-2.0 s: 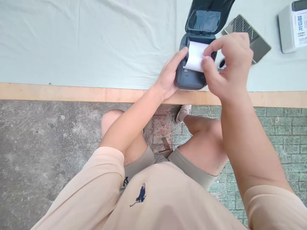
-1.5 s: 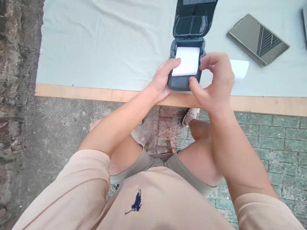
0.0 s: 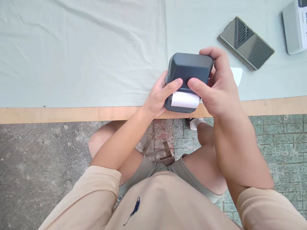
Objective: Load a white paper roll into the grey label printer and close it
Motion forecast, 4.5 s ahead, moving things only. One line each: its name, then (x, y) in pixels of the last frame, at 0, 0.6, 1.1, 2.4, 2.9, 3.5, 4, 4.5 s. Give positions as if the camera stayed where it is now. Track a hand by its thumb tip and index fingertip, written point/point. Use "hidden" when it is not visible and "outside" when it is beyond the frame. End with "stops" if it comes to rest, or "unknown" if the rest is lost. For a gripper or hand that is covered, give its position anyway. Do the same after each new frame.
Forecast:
grey label printer: (187, 83) (184, 76) (185, 79) (188, 78) (188, 78) (187, 78) (189, 83) (188, 80)
white paper roll with narrow core: (185, 100) (181, 94) (187, 77) outside (268, 80) stops
white paper roll with wide black core: (236, 76) (236, 76) (236, 76) (236, 76) (236, 76) (254, 55) (205, 71) (202, 71)
left hand: (179, 72)/(186, 73) (164, 66)/(179, 68) (172, 67)/(184, 70) (174, 66)/(191, 69) (177, 64)/(191, 69) (176, 65)/(189, 73) (184, 75)/(190, 74) (182, 74)/(189, 73)
right hand: (187, 84)/(198, 55) (191, 87)/(200, 44) (226, 44)/(220, 34) (300, 65)/outside (263, 77)/(284, 55) (239, 74)/(252, 48) (202, 82)/(201, 66) (198, 80)/(203, 65)

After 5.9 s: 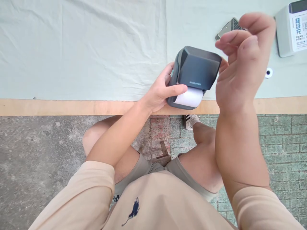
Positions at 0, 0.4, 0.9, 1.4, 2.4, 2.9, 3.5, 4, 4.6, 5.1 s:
grey label printer: (192, 78) (189, 77) (188, 75) (188, 80) (186, 75) (187, 75) (187, 74) (190, 72) (187, 77) (191, 77)
white paper roll with narrow core: (268, 73) (268, 73) (268, 73) (268, 73) (268, 73) (268, 73) (259, 71) (194, 85) (189, 77) (190, 91)
white paper roll with wide black core: (189, 97) (184, 96) (184, 93) (194, 80) (248, 49) (213, 71) (212, 74) stops
left hand: (191, 82)/(189, 68) (186, 70)/(186, 67) (171, 64)/(183, 67) (184, 71)/(191, 71) (174, 64)/(184, 71) (175, 64)/(183, 72) (176, 63)/(185, 70) (184, 67)/(187, 70) (185, 75)/(186, 69) (181, 63)/(190, 70)

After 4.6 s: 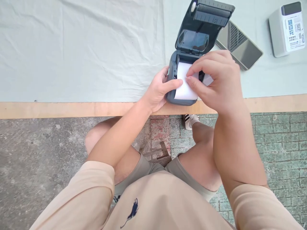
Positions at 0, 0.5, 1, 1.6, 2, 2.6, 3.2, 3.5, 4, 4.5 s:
white paper roll with narrow core: (186, 78) (187, 91) (183, 94) (185, 89) (194, 80) (262, 39) (235, 68) (239, 68) stops
white paper roll with wide black core: (208, 79) (208, 79) (208, 79) (208, 79) (208, 79) (208, 79) (208, 79) (208, 79) (225, 64) (188, 84)
left hand: (183, 76)/(184, 70) (179, 65)/(188, 71) (181, 68)/(187, 68) (166, 61)/(180, 65) (180, 70)/(191, 72) (174, 62)/(187, 68) (173, 63)/(186, 66) (174, 63)/(188, 65) (172, 61)/(185, 69) (180, 67)/(184, 70)
right hand: (188, 79)/(189, 78) (231, 51)/(229, 38) (186, 82)/(196, 55) (190, 82)/(211, 55) (212, 61)/(201, 61) (278, 41)/(282, 7) (220, 78)/(239, 56) (223, 79)/(221, 64) (221, 71)/(231, 62) (188, 88)/(193, 75)

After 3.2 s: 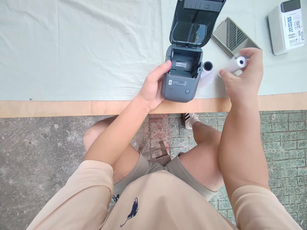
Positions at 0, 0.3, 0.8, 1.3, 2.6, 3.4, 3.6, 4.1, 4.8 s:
grey label printer: (182, 73) (182, 73) (182, 73) (181, 72) (160, 79) (168, 80) (173, 86) (169, 78) (171, 73)
white paper roll with wide black core: (207, 72) (207, 72) (223, 61) (185, 81) (163, 81) (166, 84) (171, 88) (166, 94) (168, 88)
left hand: (171, 60)/(184, 63) (171, 60)/(186, 63) (170, 58)/(182, 66) (177, 65)/(182, 67) (157, 66)/(159, 65) (168, 78)/(167, 68) (162, 64)/(176, 80) (168, 68)/(169, 67) (155, 65)/(164, 64)
right hand: (219, 76)/(238, 54) (222, 77)/(219, 62) (219, 68)/(229, 59) (186, 86)/(191, 71) (164, 79)/(165, 66) (204, 51)/(211, 25) (237, 33)/(195, 36) (176, 75)/(188, 48) (179, 81)/(189, 41)

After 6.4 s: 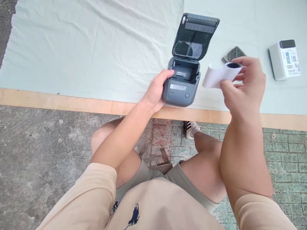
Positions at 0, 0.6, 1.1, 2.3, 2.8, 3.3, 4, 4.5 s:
grey label printer: (182, 82) (180, 80) (180, 82) (183, 85) (184, 86) (181, 84) (181, 83) (189, 85)
white paper roll with narrow core: (244, 85) (244, 85) hidden (195, 76) (195, 75) (188, 76) (183, 84) (192, 91)
white paper roll with wide black core: (224, 73) (210, 85) stops
left hand: (173, 69)/(181, 78) (170, 69)/(172, 79) (170, 70)/(175, 78) (180, 77)/(182, 77) (179, 77)/(181, 77) (174, 75)/(178, 78) (174, 73)/(181, 77) (188, 89)/(185, 78)
right hand: (226, 85)/(231, 63) (247, 94)/(265, 70) unknown

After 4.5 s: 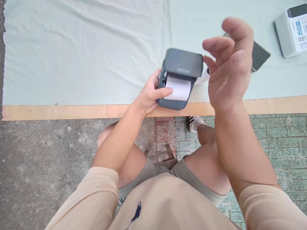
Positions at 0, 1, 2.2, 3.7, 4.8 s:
grey label printer: (177, 80) (172, 77) (177, 86) (172, 77) (174, 78)
white paper roll with narrow core: (177, 88) (172, 89) (181, 81) (265, 50) (241, 69)
left hand: (176, 84)/(174, 72) (156, 69)/(167, 74) (173, 78)/(178, 76) (158, 65)/(171, 68) (161, 67)/(175, 68)
right hand: (231, 56)/(223, 24) (183, 81)/(184, 60) (187, 82)/(182, 78) (258, 55)/(246, 42) (203, 79)/(201, 74)

